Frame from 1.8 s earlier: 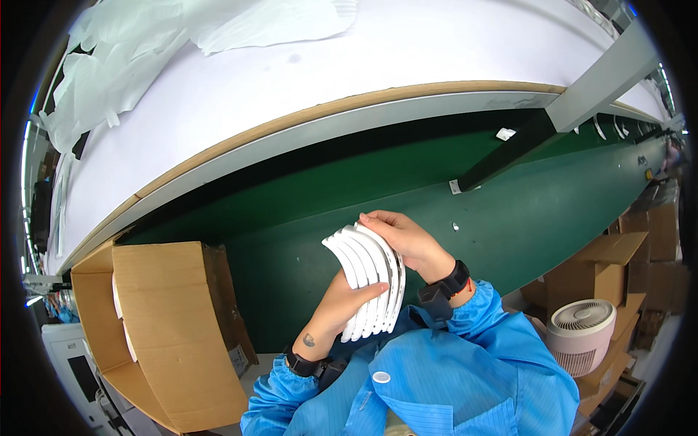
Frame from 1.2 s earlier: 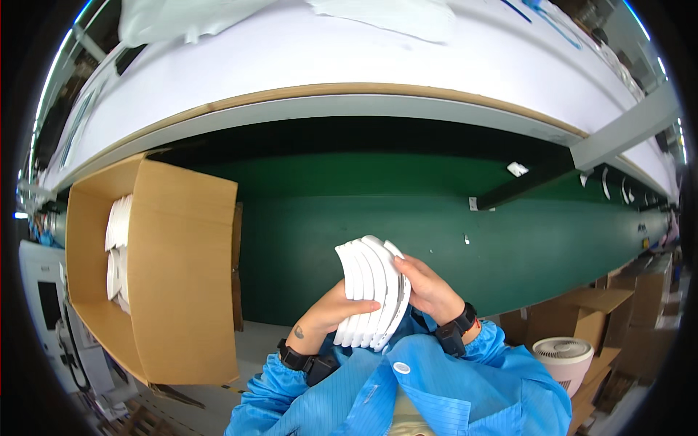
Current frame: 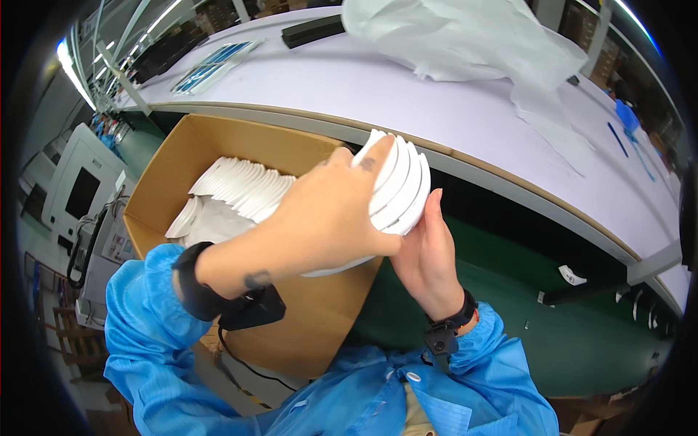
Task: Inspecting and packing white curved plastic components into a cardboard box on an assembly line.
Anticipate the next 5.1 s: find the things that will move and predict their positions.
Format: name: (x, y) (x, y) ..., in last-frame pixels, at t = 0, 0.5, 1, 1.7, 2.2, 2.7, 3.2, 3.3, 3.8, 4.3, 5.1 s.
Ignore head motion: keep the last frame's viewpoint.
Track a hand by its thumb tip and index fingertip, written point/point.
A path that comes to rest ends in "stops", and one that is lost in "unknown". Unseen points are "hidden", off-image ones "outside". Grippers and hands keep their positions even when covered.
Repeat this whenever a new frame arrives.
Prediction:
stack of white curved plastic parts: (390, 196) (182, 177) (188, 202) (194, 201) (192, 200) (215, 217) stops
white curved plastic part: (571, 275) (571, 275) (571, 275) (571, 275) (571, 275) (571, 275) (571, 275) (571, 275) (444, 288) (411, 333) (385, 316)
left hand: (384, 240)/(373, 143) (212, 188)/(197, 157) (204, 232)/(191, 205) (214, 225)/(193, 207) (202, 220)/(187, 216) (189, 209)/(176, 207) (179, 106)/(178, 98) (200, 96)/(207, 89) (468, 316)/(460, 304) (523, 284)/(529, 300) (475, 285)/(481, 295)
right hand: (440, 186)/(399, 168) (318, 243)/(306, 214) (426, 227)/(428, 211) (444, 262)/(449, 250) (449, 278)/(453, 266) (466, 302)/(471, 290) (505, 288)/(507, 282) (514, 276)/(517, 272) (518, 265)/(517, 261) (541, 299)/(543, 290) (535, 300)/(529, 297)

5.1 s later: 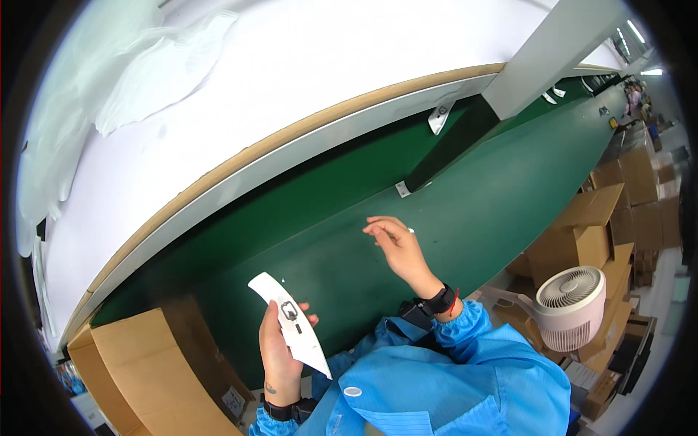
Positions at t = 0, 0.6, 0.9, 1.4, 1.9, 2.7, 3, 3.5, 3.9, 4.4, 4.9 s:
white curved plastic part: (292, 323) (280, 326) (253, 338) (270, 329) (271, 334) (277, 331) (274, 316) (279, 313) (271, 318) (287, 328) (283, 342)
white curved plastic part: (440, 118) (440, 118) hidden hidden hidden (252, 205) (91, 287) (127, 379) (132, 420) outside (220, 370)
left hand: (268, 302)/(292, 297) (249, 301)/(280, 292) (232, 320)/(253, 308) (255, 309)/(271, 296) (256, 316)/(267, 307) (264, 312)/(280, 302) (247, 295)/(264, 272) (257, 288)/(252, 262) (255, 292)/(250, 267) (293, 298)/(300, 285) (275, 316)/(288, 308)
right hand: (375, 229)/(365, 230) (392, 176)/(396, 172) (398, 150)/(407, 147) (404, 135)/(407, 132) (384, 131)/(387, 125) (304, 203)/(301, 194) (317, 281)/(306, 249) (325, 315)/(313, 274) (319, 341)/(294, 307) (320, 344)/(294, 327) (372, 158)/(381, 148)

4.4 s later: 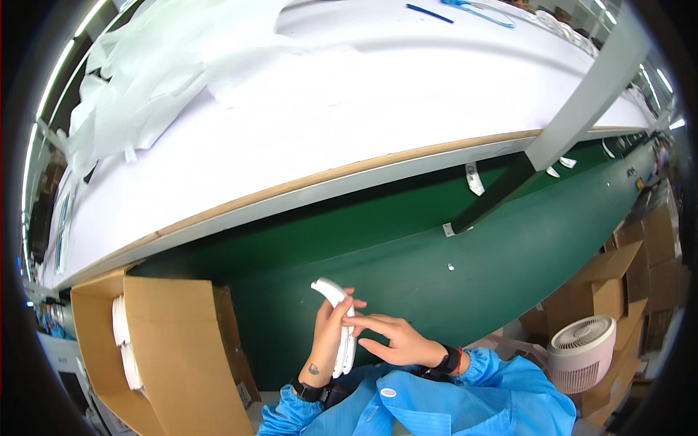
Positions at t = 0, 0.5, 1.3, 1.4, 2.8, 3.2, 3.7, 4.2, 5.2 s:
white curved plastic part: (338, 322) (322, 344) (339, 336) (340, 336) (328, 331) (334, 339) (329, 343) (338, 334) (333, 333)
white curved plastic part: (348, 318) (323, 337) (328, 340) (329, 339) (333, 334) (339, 338) (334, 336) (331, 334) (326, 336)
white curved plastic part: (474, 179) (474, 179) (432, 198) (428, 200) (332, 326) (340, 338) (338, 327) (267, 348) (247, 367)
left hand: (348, 297)/(352, 290) (316, 319)/(328, 315) (337, 311)/(344, 311) (338, 311)/(346, 311) (327, 302)/(336, 294) (341, 314)/(347, 312) (336, 319)/(338, 320) (339, 307)/(344, 312) (337, 308)/(341, 316)
right hand: (366, 341)/(348, 320) (422, 199)/(430, 191) (448, 184)/(451, 183) (446, 186)/(447, 185) (352, 350)/(342, 303) (367, 343)/(350, 319) (409, 217)/(415, 206) (450, 189)/(459, 180) (464, 183)/(470, 179)

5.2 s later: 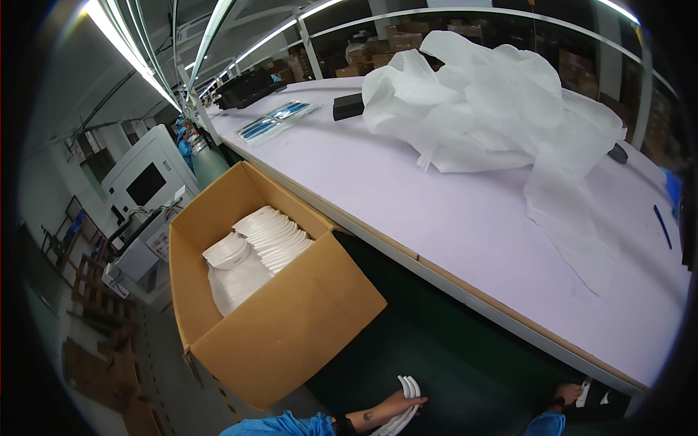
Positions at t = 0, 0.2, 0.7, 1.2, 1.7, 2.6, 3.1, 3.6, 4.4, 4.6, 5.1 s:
white curved plastic part: (402, 407) (401, 408) (400, 407) (409, 411) (402, 413) (424, 411) (424, 411) (408, 414) (419, 402) (433, 401) (440, 411)
white curved plastic part: (410, 409) (408, 410) (407, 409) (416, 413) (410, 416) (433, 414) (431, 416) (415, 418) (427, 405) (442, 404) (448, 415)
white curved plastic part: (417, 410) (415, 411) (414, 410) (423, 415) (419, 418) (443, 418) (439, 418) (422, 422) (434, 408) (451, 406) (455, 418)
white curved plastic part: (583, 393) (583, 393) (573, 386) (542, 370) (484, 398) (470, 419) (455, 424) (436, 426) (452, 410) (472, 409) (475, 423)
white curved plastic part: (604, 398) (604, 398) (604, 398) (604, 398) (604, 398) (604, 398) (604, 398) (604, 398) (527, 380) (508, 392) (502, 425)
left hand: (427, 396)/(420, 402) (425, 398)/(419, 403) (423, 397)/(418, 401) (432, 403)/(425, 407) (431, 403)/(430, 405) (457, 406)/(461, 400) (453, 411)/(456, 399) (432, 418)/(435, 409) (445, 400)/(445, 390) (461, 395)/(463, 387) (469, 407)/(472, 397)
right hand: (572, 385)/(578, 386) (570, 383)/(577, 386) (568, 384)/(572, 386) (537, 380)/(553, 371) (491, 383)/(484, 374) (490, 396)/(462, 385) (470, 401)/(459, 383) (518, 377)/(526, 373) (509, 373)/(511, 360) (509, 384)/(491, 374) (489, 408)/(478, 389)

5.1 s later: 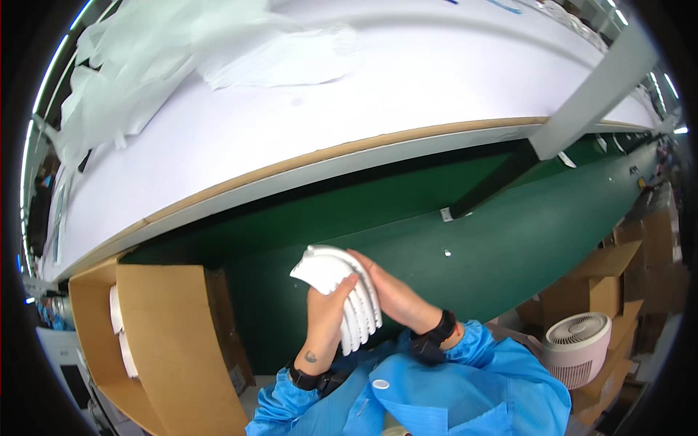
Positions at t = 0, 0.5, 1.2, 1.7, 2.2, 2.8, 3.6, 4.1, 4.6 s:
white curved plastic part: (334, 304) (320, 311) hidden hidden hidden hidden hidden hidden hidden
white curved plastic part: (345, 301) (332, 311) hidden hidden hidden hidden hidden hidden hidden
white curved plastic part: (354, 296) (343, 309) hidden hidden hidden hidden hidden hidden hidden
white curved plastic part: (364, 292) (352, 308) hidden hidden hidden hidden hidden hidden hidden
white curved plastic part: (370, 284) (410, 310) (436, 333) (391, 297) (197, 430) (104, 379) hidden hidden hidden
left hand: (351, 278)/(347, 266) (340, 295)/(339, 275) (362, 280)/(348, 268) (392, 310)/(362, 272) (298, 414)/(245, 344) (124, 376)/(106, 362) (148, 278)/(133, 263) unknown
right hand: (371, 263)/(347, 254) (367, 270)/(348, 267) (387, 272)/(361, 280) (397, 266)/(376, 266) (379, 265)/(354, 267) (380, 261)/(373, 258) (358, 282)/(352, 276) (371, 281)/(367, 279) (370, 284)/(365, 282)

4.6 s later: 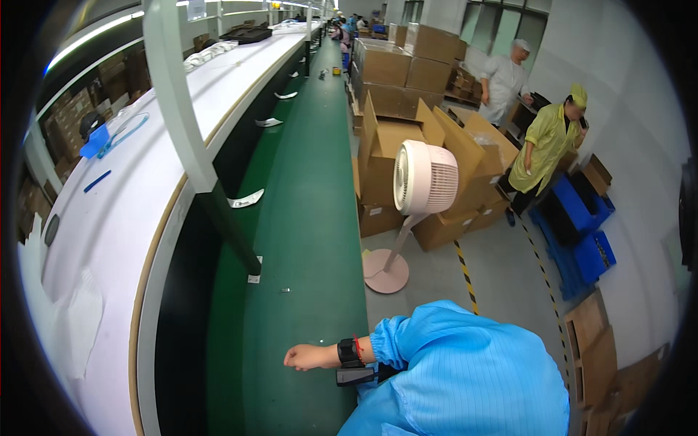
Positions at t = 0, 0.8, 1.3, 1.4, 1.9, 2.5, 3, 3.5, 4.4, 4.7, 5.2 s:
right hand: (286, 362)/(286, 366) (292, 368)/(292, 372) (290, 358)/(291, 363) (291, 353)/(291, 358) (318, 267)/(313, 255) (307, 261)/(303, 249) (289, 274)/(284, 262) (297, 263)/(293, 252) (305, 255)/(304, 244) (302, 259)/(299, 248) (306, 261)/(302, 250)

